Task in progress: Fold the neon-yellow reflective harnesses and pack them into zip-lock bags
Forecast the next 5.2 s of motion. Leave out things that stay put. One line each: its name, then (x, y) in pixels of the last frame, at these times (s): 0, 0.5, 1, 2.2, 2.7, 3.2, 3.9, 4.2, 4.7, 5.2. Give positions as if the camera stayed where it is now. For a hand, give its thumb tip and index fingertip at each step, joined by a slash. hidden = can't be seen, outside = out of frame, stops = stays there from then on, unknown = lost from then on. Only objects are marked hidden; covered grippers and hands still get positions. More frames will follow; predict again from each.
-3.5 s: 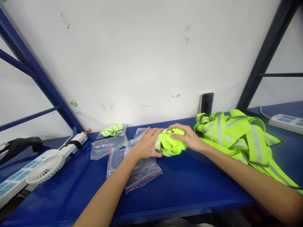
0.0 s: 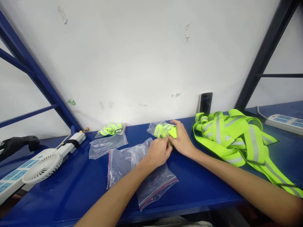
clear zip-lock bag: (158, 129) (159, 130) (157, 131) (163, 132) (167, 130) (162, 129) (163, 135) (165, 133) stops
left hand: (168, 143)/(168, 148) (162, 139)/(162, 143) (168, 141)/(167, 143) (167, 142)/(171, 142) (163, 137)/(163, 125) (156, 127)/(153, 126) (164, 133)/(163, 133) (162, 133)/(163, 131) (162, 134)/(164, 134) (163, 135)/(164, 134)
right hand: (170, 136)/(170, 123) (169, 134)/(168, 125) (169, 132)/(169, 126) (172, 135)/(171, 132) (175, 127)/(173, 121) (175, 126)/(174, 126) (168, 135)/(165, 134) (170, 133)/(167, 132) (169, 134)/(168, 134) (169, 135)/(167, 135)

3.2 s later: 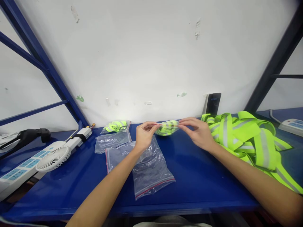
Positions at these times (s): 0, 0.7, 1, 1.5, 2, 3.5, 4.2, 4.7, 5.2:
neon-yellow reflective harness: (167, 128) (167, 135) (170, 133) (170, 134) (170, 134) (168, 134) (165, 130) (168, 132) (168, 133)
clear zip-lock bag: (167, 128) (167, 134) (170, 132) (170, 133) (170, 133) (168, 134) (166, 130) (168, 132) (169, 133)
left hand: (160, 125)/(158, 125) (168, 132)/(167, 132) (166, 131)/(168, 130) (167, 133)/(169, 133) (167, 134)/(169, 133) (167, 133)/(168, 134) (158, 129)/(160, 123) (166, 133)/(168, 132) (168, 133)/(168, 135)
right hand: (181, 126)/(179, 125) (172, 134)/(170, 133) (175, 132)/(171, 131) (174, 133)/(172, 134) (174, 134)/(171, 134) (174, 135)/(172, 133) (180, 127)/(179, 129) (178, 132)/(175, 132) (175, 134)/(174, 133)

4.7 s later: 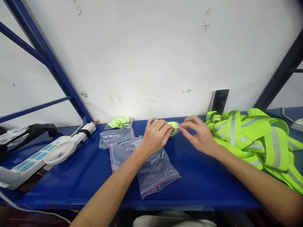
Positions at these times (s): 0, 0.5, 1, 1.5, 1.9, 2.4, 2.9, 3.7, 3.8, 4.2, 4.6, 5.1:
neon-yellow reflective harness: (172, 128) (173, 129) (173, 129) (175, 130) (174, 130) (172, 130) (174, 128) (167, 131) (165, 131) (157, 125) (152, 122) (150, 118)
clear zip-lock bag: (173, 128) (173, 129) (174, 129) (175, 130) (174, 130) (173, 130) (174, 128) (167, 131) (166, 131) (157, 125) (153, 122) (150, 119)
left hand: (171, 129)/(172, 129) (172, 130)/(172, 131) (172, 131)/(171, 132) (174, 132)/(173, 133) (173, 134)/(174, 135) (171, 132)/(171, 132) (173, 133)/(172, 134) (162, 137)/(152, 137) (161, 137)/(150, 138) (157, 135)/(152, 135) (154, 135)/(156, 127) (155, 135)/(155, 127)
right hand: (182, 128)/(180, 128) (180, 130)/(179, 130) (180, 130)/(179, 129) (179, 132)/(178, 131) (178, 133)/(178, 133) (178, 133)/(179, 135) (176, 133)/(176, 133) (179, 131)/(183, 131) (177, 131)/(181, 132) (167, 120)/(170, 121) (167, 118)/(166, 118) (210, 100)/(207, 99)

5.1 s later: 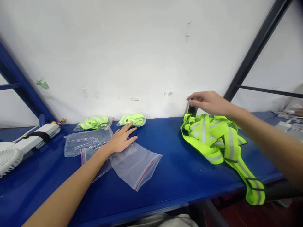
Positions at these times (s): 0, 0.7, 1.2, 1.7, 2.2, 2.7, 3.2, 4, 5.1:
neon-yellow reflective harness: (225, 139) (216, 114) (166, 67) (142, 141) (153, 128) (164, 123) (176, 135) (165, 135) hidden
left hand: (137, 137)/(137, 129) (132, 133)/(139, 134) (138, 133)/(139, 122) (141, 133)/(139, 129) (140, 125)/(141, 125) (139, 117)/(132, 115) (136, 128)/(126, 132) (149, 132)/(148, 127) (156, 101)/(150, 88)
right hand: (188, 104)/(185, 103) (215, 82)/(219, 79) (183, 32)/(182, 42) (162, 108)/(155, 100) (147, 154)/(144, 147) (159, 127)/(159, 129) (161, 109)/(159, 112) (160, 119)/(153, 122) (165, 83)/(155, 76)

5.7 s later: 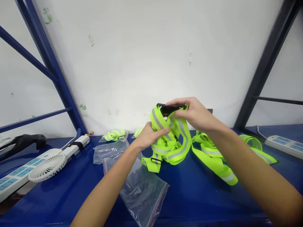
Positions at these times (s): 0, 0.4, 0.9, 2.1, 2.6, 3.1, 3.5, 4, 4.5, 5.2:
neon-yellow reflective harness: (169, 134) (168, 135) (165, 138) (168, 149) (161, 144) (172, 120) (171, 126) (167, 130) (171, 129) (172, 148)
left hand: (170, 130)/(170, 122) (169, 135)/(170, 129) (169, 135)/(172, 132) (171, 150)/(173, 134) (172, 148)/(167, 136) (165, 140)/(159, 130) (162, 137)/(155, 135) (167, 141)/(166, 136) (165, 145)/(161, 146) (155, 135)/(150, 138)
right hand: (171, 115)/(162, 110) (168, 112)/(161, 104) (165, 113)/(160, 105) (173, 138)/(173, 135) (165, 133)/(163, 134) (182, 93)/(183, 97) (186, 98)/(189, 104) (171, 107)/(173, 111) (177, 103)/(181, 111) (178, 113)/(175, 113)

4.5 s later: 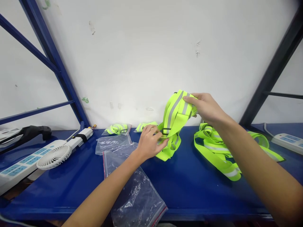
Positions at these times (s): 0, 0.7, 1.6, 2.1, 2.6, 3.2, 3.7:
neon-yellow reflective harness: (174, 123) (175, 142) (176, 141) (178, 145) (161, 149) (165, 141) (180, 131)
left hand: (167, 139)/(163, 140) (158, 128)/(152, 131) (176, 158)/(183, 141) (167, 139)/(171, 137) (161, 139)/(166, 136) (166, 146)/(152, 123) (163, 151)/(173, 144)
right hand: (182, 96)/(186, 105) (182, 107)/(179, 106) (178, 99)/(175, 97) (179, 138)/(172, 135) (164, 152)/(163, 143) (168, 147)/(165, 144) (187, 124)/(185, 124)

